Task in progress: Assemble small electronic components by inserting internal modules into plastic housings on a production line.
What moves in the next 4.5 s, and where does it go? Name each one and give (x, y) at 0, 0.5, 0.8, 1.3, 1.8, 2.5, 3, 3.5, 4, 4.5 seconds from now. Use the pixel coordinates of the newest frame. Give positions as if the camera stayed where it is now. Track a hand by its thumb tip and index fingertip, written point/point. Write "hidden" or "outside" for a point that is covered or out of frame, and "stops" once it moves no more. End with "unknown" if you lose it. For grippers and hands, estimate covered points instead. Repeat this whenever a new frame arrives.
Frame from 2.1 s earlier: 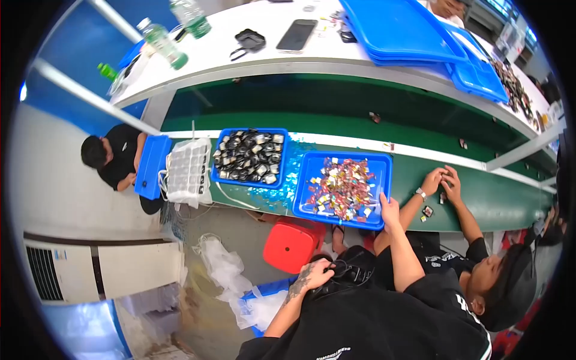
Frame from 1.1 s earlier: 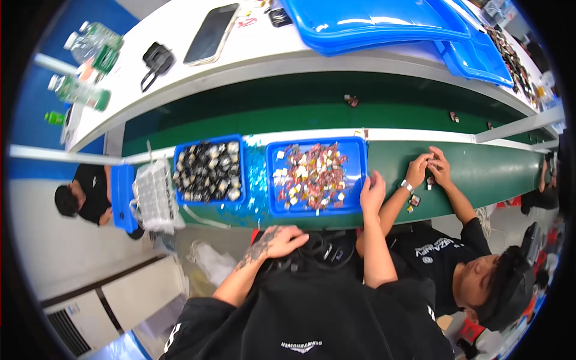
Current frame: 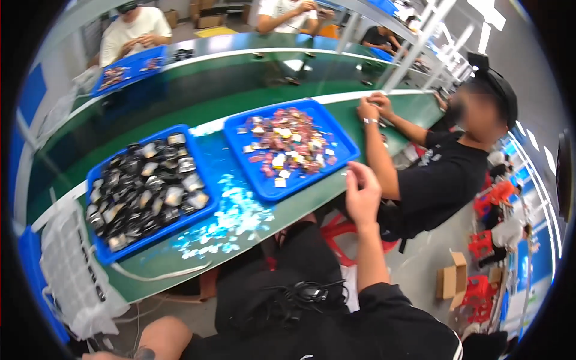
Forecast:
red circuit module with battery: hidden hidden (328, 135) (318, 139) (310, 130) (317, 136) (321, 118) (320, 122) (311, 120) (287, 124)
right hand: (349, 173)/(351, 166) (332, 148)/(335, 143) (339, 137)/(338, 135) (331, 136)/(333, 136) (320, 125)/(322, 126) (328, 133)/(331, 134) (332, 106)/(335, 105) (326, 110)/(327, 108) (320, 111)/(320, 109) (293, 123)/(295, 118)

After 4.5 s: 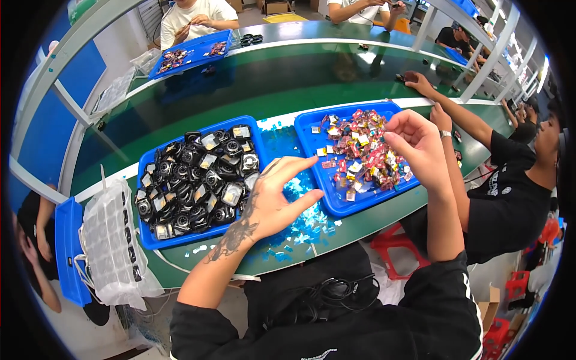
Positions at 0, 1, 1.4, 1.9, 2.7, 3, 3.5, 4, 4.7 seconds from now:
red circuit module with battery: (379, 135) (319, 173) (320, 172) (314, 169) (269, 170) (298, 190) (310, 215) (301, 201) (322, 185)
left hand: (315, 194)/(317, 160) (309, 167)/(317, 166) (307, 168)/(316, 169) (305, 169)/(309, 165) (273, 174)/(270, 169) (297, 186)/(300, 190) (316, 203)/(309, 217) (310, 209)/(310, 205) (315, 191)/(315, 189)
right hand: (386, 136)/(388, 129) (334, 171)/(329, 164) (335, 169)/(330, 160) (322, 188)/(322, 172) (322, 183)/(327, 182) (348, 167)/(352, 156) (311, 183)/(307, 176) (305, 201)/(305, 197) (332, 184)/(329, 183)

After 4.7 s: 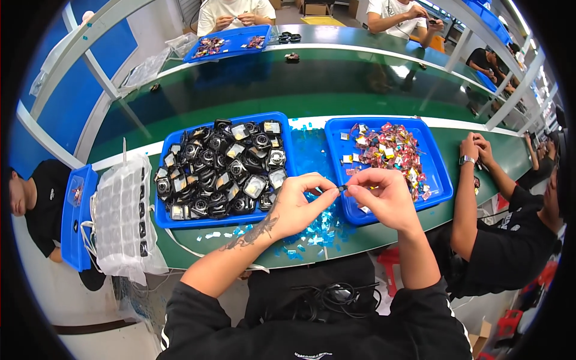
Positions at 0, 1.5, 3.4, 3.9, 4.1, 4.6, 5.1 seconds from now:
red circuit module with battery: (342, 188) (369, 194) (303, 182) (304, 184) (304, 185) (312, 193) (315, 188)
left hand: (334, 193)/(334, 192) (263, 188)/(261, 186) (291, 188)/(295, 165) (325, 185)/(330, 164) (301, 192)/(306, 170) (305, 199)/(309, 177) (300, 184)/(305, 166)
right hand: (352, 189)/(349, 188) (367, 197)/(364, 194) (299, 186)/(299, 181) (333, 183)/(333, 179) (308, 190)/(309, 186) (318, 193)/(333, 185) (314, 190)/(328, 168)

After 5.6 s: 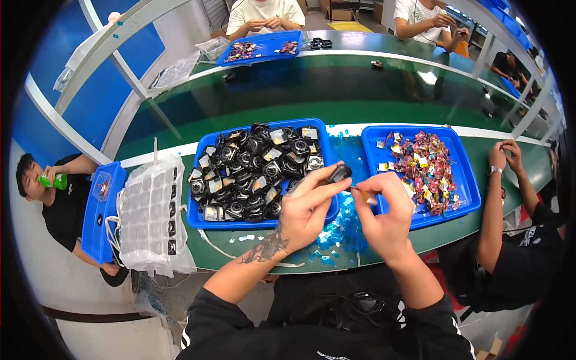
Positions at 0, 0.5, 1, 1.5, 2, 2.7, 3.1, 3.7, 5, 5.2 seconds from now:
red circuit module with battery: (362, 193) (351, 205) (355, 213) (358, 218) (359, 214) (356, 210) (356, 208) (352, 176) (373, 112) (373, 112)
black plastic housing: (338, 174) (339, 192) (345, 202) (348, 207) (351, 204) (353, 199) (352, 201) (349, 162) (372, 107) (372, 107)
left hand: (330, 194)/(341, 171) (337, 202)/(345, 193) (346, 216)/(352, 207) (348, 222)/(355, 215) (350, 220)/(355, 213) (351, 220)/(358, 197) (353, 215)/(359, 191) (325, 185)/(322, 159) (322, 180)/(327, 175) (320, 187)/(324, 172)
right hand: (357, 196)/(360, 190) (366, 214)/(366, 202) (370, 217)/(373, 214) (373, 219)/(375, 213) (370, 211)/(369, 205) (366, 213)/(372, 200) (366, 211)/(379, 189) (357, 161)/(359, 140) (421, 180)/(428, 180) (432, 178)/(437, 175)

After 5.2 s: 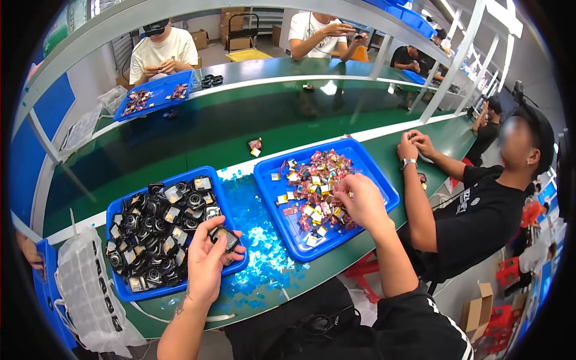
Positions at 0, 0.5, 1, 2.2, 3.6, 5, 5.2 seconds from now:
black plastic housing: (224, 238) (228, 233) (233, 249) (231, 242) (233, 229) (250, 239) (237, 231)
red circuit module with battery: (337, 195) (272, 250) (251, 259) (252, 246) (241, 245) hidden (250, 242)
left hand: (225, 236)/(226, 219) (260, 251)/(260, 234) (261, 262)/(257, 254) (262, 253)/(259, 245) (240, 249)/(232, 220) (251, 252)/(250, 223) (245, 243)/(231, 209)
right hand: (340, 192)/(345, 188) (301, 237)/(293, 230) (263, 250)/(266, 244) (266, 239)/(267, 236) (255, 251)/(251, 243) (256, 240)/(262, 221) (264, 241)/(265, 220)

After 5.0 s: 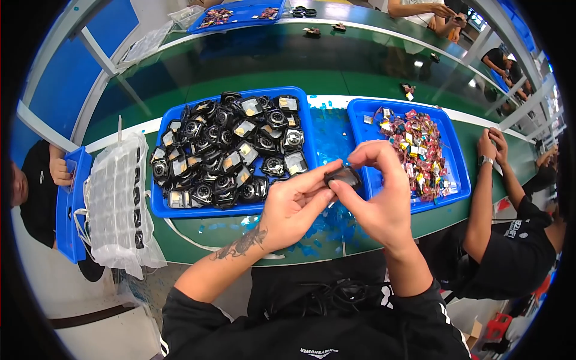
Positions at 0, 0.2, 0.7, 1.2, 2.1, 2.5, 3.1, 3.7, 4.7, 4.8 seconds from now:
black plastic housing: (342, 177) (330, 164) (327, 176) (335, 187) (337, 174) (327, 173) (344, 123) (355, 84) stops
red circuit module with battery: hidden (343, 181) (344, 193) (346, 197) (336, 185) (327, 191) (341, 130) (349, 83) stops
black plastic housing: hidden hidden hidden hidden hidden hidden hidden (312, 182) (329, 176) (325, 176)
left hand: (326, 194)/(335, 160) (324, 182)/(317, 139) (327, 194)/(340, 177) (334, 204)/(344, 193) (334, 196)/(339, 168) (323, 187)/(316, 144) (254, 160)/(256, 144) (314, 186)/(315, 171) (349, 214)/(348, 197) (347, 211)/(344, 201)
right hand: (338, 181)/(355, 161) (348, 185)/(355, 162) (357, 189)/(352, 182) (356, 197)/(356, 188) (344, 188)/(357, 171) (336, 177)/(340, 144) (312, 93)/(315, 82) (340, 179)/(346, 170) (365, 186)/(368, 183) (356, 185)/(356, 181)

